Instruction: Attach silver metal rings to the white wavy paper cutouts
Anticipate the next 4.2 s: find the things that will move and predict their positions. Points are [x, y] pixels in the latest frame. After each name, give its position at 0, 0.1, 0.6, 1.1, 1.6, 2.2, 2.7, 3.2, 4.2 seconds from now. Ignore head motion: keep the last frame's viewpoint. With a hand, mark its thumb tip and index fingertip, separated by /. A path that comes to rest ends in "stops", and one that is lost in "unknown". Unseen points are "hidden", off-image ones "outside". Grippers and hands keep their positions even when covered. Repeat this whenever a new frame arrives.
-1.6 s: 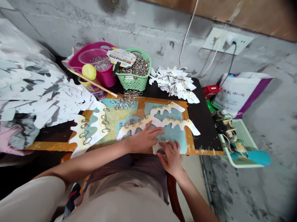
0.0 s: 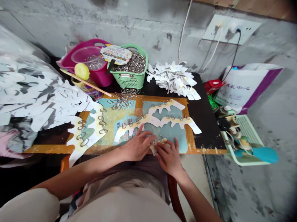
white wavy paper cutout: [153, 148] [151, 146] [154, 149] [153, 149] [153, 149] [153, 149] [153, 149] [151, 154] [138, 150]
silver metal ring: hidden hidden hidden hidden hidden hidden hidden [153, 145] [142, 142]
left hand: [149, 146]/[156, 140] [148, 145]/[157, 138] [151, 144]/[157, 144] [150, 146]/[154, 144] [149, 147]/[155, 144] [150, 154]/[154, 150] [151, 156]/[153, 150] [150, 147]/[148, 149] [137, 144]/[136, 155]
right hand: [157, 153]/[154, 146] [157, 153]/[154, 146] [158, 152]/[155, 144] [155, 148]/[152, 142] [158, 149]/[154, 141] [157, 153]/[154, 151] [159, 144]/[158, 141] [154, 149]/[156, 148] [141, 147]/[141, 148]

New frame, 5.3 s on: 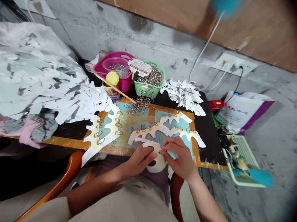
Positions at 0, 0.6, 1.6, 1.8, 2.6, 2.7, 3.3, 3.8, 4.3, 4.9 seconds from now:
left hand: [156, 152]/[145, 159] [157, 149]/[146, 155] [159, 154]/[148, 158] [157, 156]/[147, 159] [157, 163]/[150, 164] [156, 164]/[151, 161] [153, 148]/[146, 156] [152, 148]/[145, 157] [154, 152]/[144, 159] [151, 150]/[151, 149]
right hand: [163, 150]/[161, 151] [162, 149]/[158, 151] [163, 151]/[160, 153] [159, 151]/[160, 152] [159, 151]/[165, 138] [160, 150]/[165, 138] [164, 147]/[162, 137] [156, 152]/[156, 157] [159, 154]/[157, 157] [160, 151]/[158, 147]

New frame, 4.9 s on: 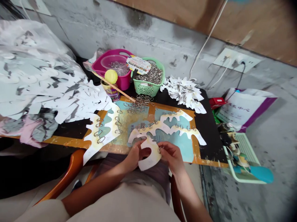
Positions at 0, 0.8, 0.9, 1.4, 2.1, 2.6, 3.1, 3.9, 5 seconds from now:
white wavy paper cutout: [154, 151] [154, 143] [154, 143] [155, 142] [163, 144] [167, 152] [169, 153] stops
silver metal ring: [160, 150] [160, 145] [160, 145] [160, 146] [170, 147] [170, 148] [171, 147] [173, 150] [174, 151]
left hand: [151, 148]/[151, 147] [156, 149]/[151, 149] [156, 149]/[151, 148] [159, 150]/[154, 146] [164, 182]/[163, 167] [168, 146]/[174, 143] [170, 146]/[176, 144] [170, 149]/[169, 151] [169, 152]/[172, 152]
right hand: [160, 149]/[158, 146] [163, 148]/[161, 145] [163, 148]/[161, 146] [161, 148]/[161, 147] [171, 148]/[169, 148] [172, 149]/[170, 148] [173, 149]/[170, 149] [176, 152]/[171, 152] [180, 157]/[174, 150]

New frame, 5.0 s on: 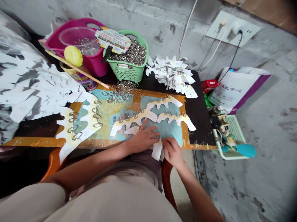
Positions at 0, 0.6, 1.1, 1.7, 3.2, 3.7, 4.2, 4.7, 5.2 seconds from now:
left hand: [156, 141]/[159, 141] [157, 139]/[159, 139] [152, 142]/[155, 142] [158, 141]/[159, 141] [153, 141]/[153, 142] [151, 142]/[155, 141] [154, 145]/[156, 143] [152, 144]/[154, 146] [151, 149]/[154, 146]
right hand: [167, 146]/[161, 139] [163, 145]/[162, 135] [162, 148]/[158, 141] [162, 149]/[161, 141] [160, 144]/[156, 137] [160, 147]/[158, 145] [160, 145]/[158, 143] [160, 145]/[158, 145] [165, 142]/[166, 141]

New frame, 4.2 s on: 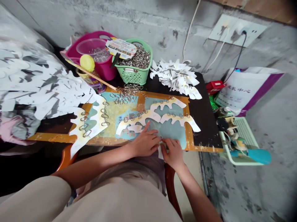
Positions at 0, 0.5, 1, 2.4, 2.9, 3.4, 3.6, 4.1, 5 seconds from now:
white wavy paper cutout: [160, 147] [159, 148] [159, 145] [125, 125] [110, 121] [106, 125] [109, 124] [110, 127] [118, 129]
left hand: [157, 144]/[159, 143] [155, 143]/[157, 145] [154, 148]/[157, 146] [104, 115]/[112, 110] [111, 117]/[118, 129] [107, 117]/[115, 119] [101, 119]/[118, 118] [116, 132]/[120, 131] [114, 122]/[117, 126]
right hand: [163, 144]/[161, 142] [163, 145]/[161, 145] [168, 141]/[169, 140] [134, 121]/[136, 131] [123, 121]/[125, 130] [111, 126]/[110, 126] [114, 126]/[111, 126] [114, 120]/[128, 132] [122, 127]/[129, 135]

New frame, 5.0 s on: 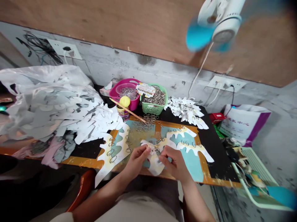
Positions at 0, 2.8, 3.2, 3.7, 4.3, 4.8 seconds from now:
white wavy paper cutout: [154, 157] [151, 155] [161, 168] [162, 170] [165, 173] [165, 173]
left hand: [151, 151]/[149, 154] [147, 155]/[144, 146] [152, 161]/[156, 161] [152, 165]/[155, 160] [162, 173]/[165, 172] [161, 173]/[163, 174]
right hand: [162, 156]/[164, 163] [156, 151]/[158, 157] [169, 161]/[168, 163] [169, 177]/[165, 169] [168, 176]/[168, 165] [169, 175]/[169, 164]

